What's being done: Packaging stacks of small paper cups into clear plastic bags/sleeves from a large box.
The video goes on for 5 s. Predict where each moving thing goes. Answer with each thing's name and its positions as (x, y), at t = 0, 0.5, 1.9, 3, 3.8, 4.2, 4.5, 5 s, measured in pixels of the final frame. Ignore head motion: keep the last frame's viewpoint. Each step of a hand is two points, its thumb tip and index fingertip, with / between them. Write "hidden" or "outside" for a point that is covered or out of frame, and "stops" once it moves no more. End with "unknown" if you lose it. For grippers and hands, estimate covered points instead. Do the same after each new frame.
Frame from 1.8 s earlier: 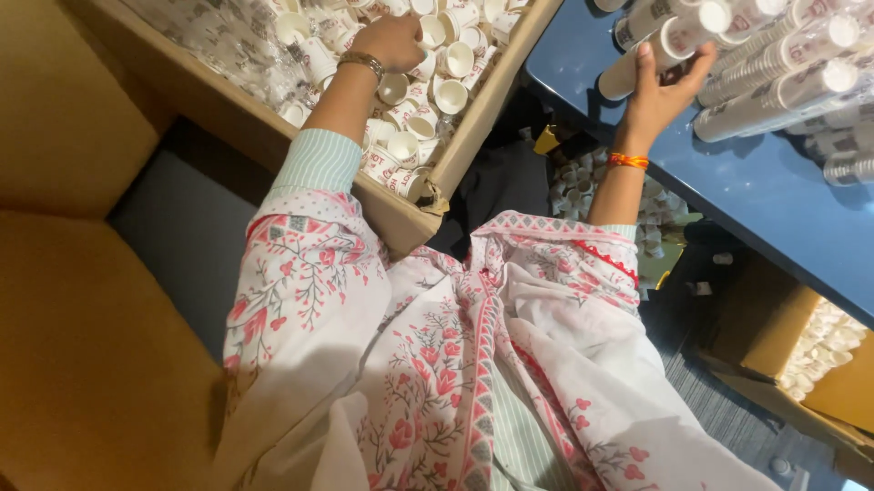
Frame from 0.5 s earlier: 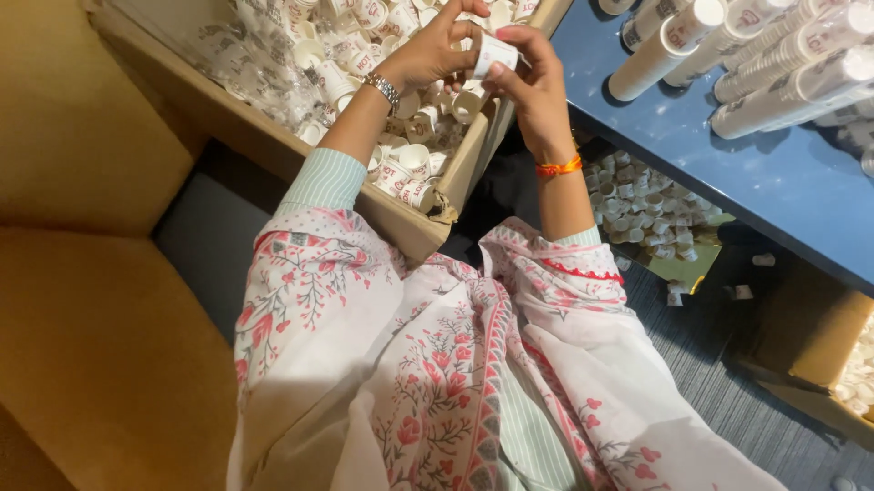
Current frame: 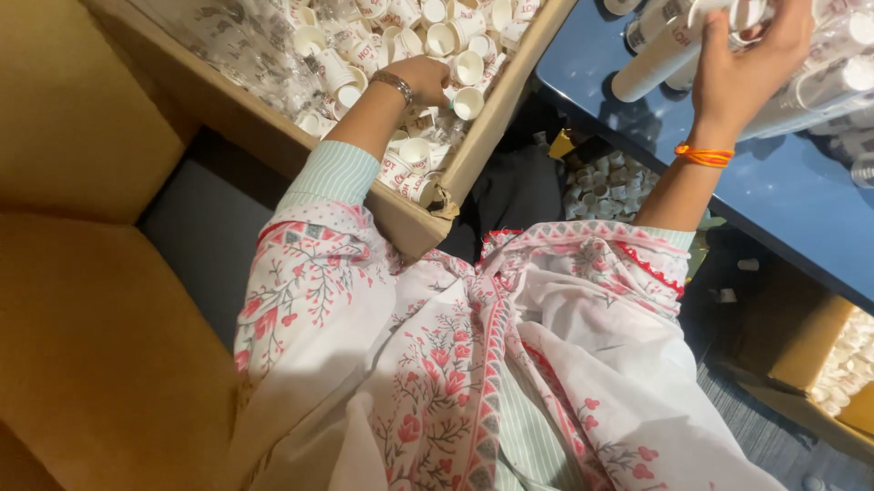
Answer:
tall stack of paper cups: (669, 52) (669, 55) (633, 93) stops
small white paper cup: (750, 14) (733, 6) (698, 34) (698, 34) (698, 34) (698, 34) hidden hidden
clear plastic sleeve: hidden hidden (298, 44) (517, 225) (556, 198) (520, 220) (526, 217) (529, 280)
left hand: (444, 106)/(436, 85) (445, 115)/(431, 108) (355, 30)/(323, 17) (449, 231)/(452, 217) (422, 210)/(409, 205) (424, 245)/(412, 243) (420, 227)/(413, 225) (500, 301)/(508, 276)
right hand: (722, 20)/outside (711, 40)/(743, 4) (392, 81)/(386, 52) (570, 230)/(580, 206) (617, 206)/(622, 208) (565, 208)/(569, 212) (576, 214)/(575, 213) (558, 262)/(537, 258)

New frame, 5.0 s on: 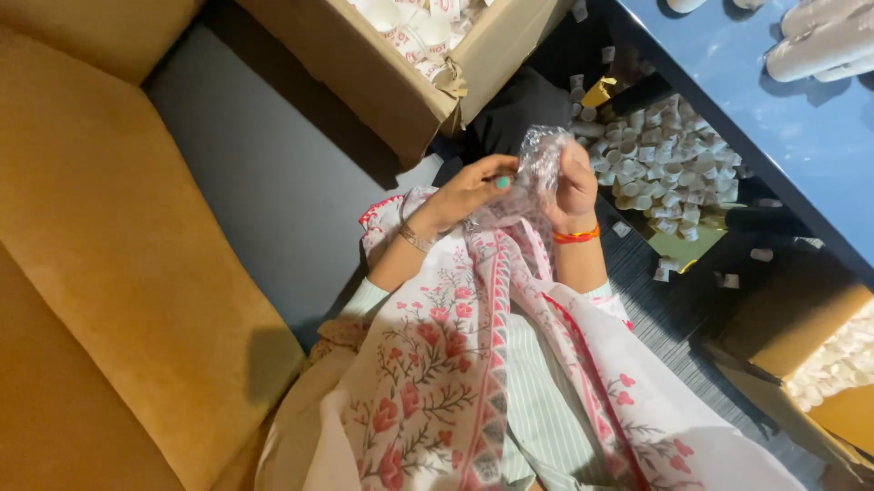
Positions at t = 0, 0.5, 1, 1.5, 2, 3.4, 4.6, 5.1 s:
tall stack of paper cups: (686, 4) (686, 4) (686, 4) (686, 4) (686, 4) (686, 4) (580, 198) (537, 273)
clear plastic sleeve: (538, 170) (624, 95) (636, 76) (669, 126) (799, 107) outside (635, 210) (571, 331)
left hand: (504, 188)/(517, 164) (506, 215)/(507, 184) (534, 213)/(552, 179) (560, 175)/(567, 162) (549, 292)/(582, 258) outside (562, 121)/(564, 126) (545, 189)/(543, 190)
right hand: (573, 154)/(551, 150) (705, 133)/(694, 131) (721, 119)/(709, 125) (686, 168)/(679, 181) (781, 176)/(764, 190) outside (597, 143)/(603, 132) (577, 191)/(573, 183)

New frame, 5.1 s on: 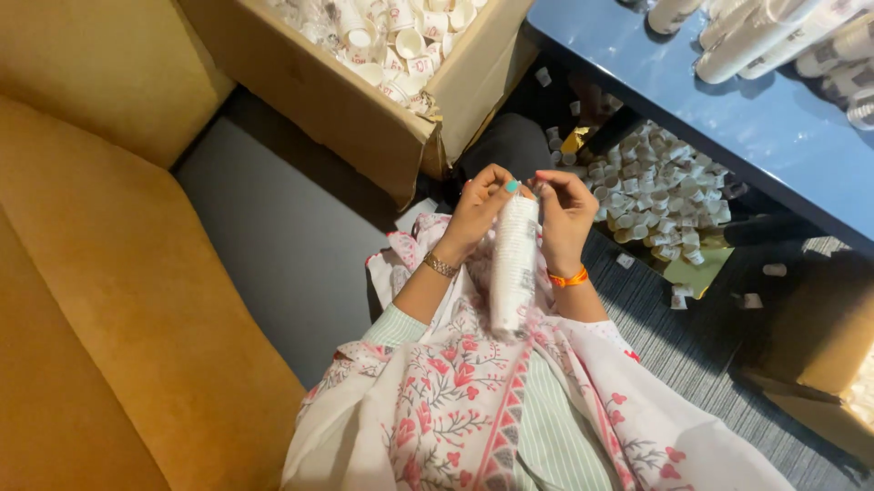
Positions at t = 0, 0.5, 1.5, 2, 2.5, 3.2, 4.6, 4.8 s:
tall stack of paper cups: (515, 266) (538, 256) (494, 222) (831, 83) (776, 64) stops
clear plastic sleeve: (515, 266) (541, 248) (496, 218) (831, 80) (776, 64) stops
left hand: (512, 188)/(512, 190) (519, 197)/(517, 202) (494, 177)/(504, 189) (522, 219)/(532, 216) (507, 212)/(517, 207) outside (391, 55)/(388, 51) (398, 88)/(393, 72)
right hand: (542, 185)/(536, 177) (537, 178)/(544, 171) (517, 219)/(501, 186) (764, 114)/(810, 111) (749, 128)/(824, 125) outside (410, 25)/(411, 17) (430, 77)/(418, 72)

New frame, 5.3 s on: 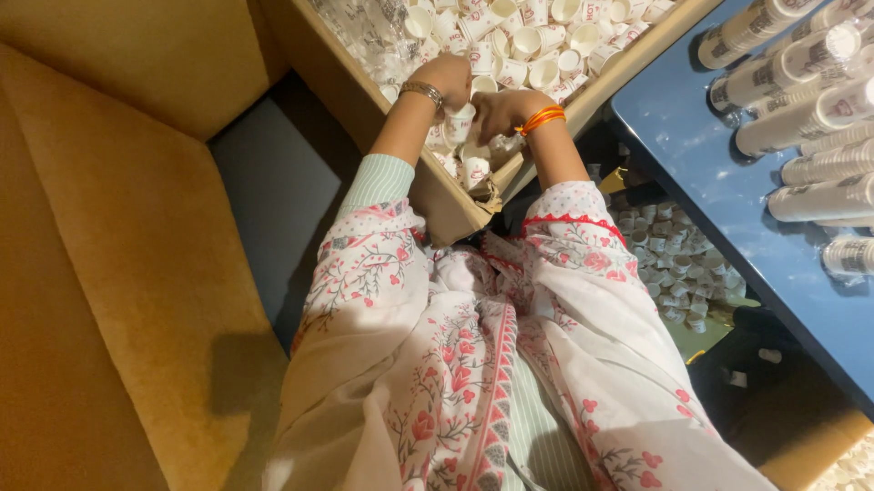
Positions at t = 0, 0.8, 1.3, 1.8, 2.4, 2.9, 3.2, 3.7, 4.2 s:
short stack of paper cups: hidden (486, 25) (484, 37) (538, 105) (615, 204) (597, 281) (580, 299) (590, 307) (574, 332)
white paper cups with red print: hidden hidden hidden hidden (473, 82) (532, 257) (516, 280) (530, 307) (520, 341)
left hand: (457, 95)/(458, 94) (459, 27)/(463, 14) (473, 14)/(473, 14) (479, 25)/(482, 52) (461, 105)/(474, 82) (515, 245)/(523, 216) (503, 252)/(525, 243) (539, 295)/(549, 274) (542, 354)/(555, 296)
right hand: (483, 147)/(474, 124) (485, 45)/(500, 5) (481, 56)/(494, 7) unknown

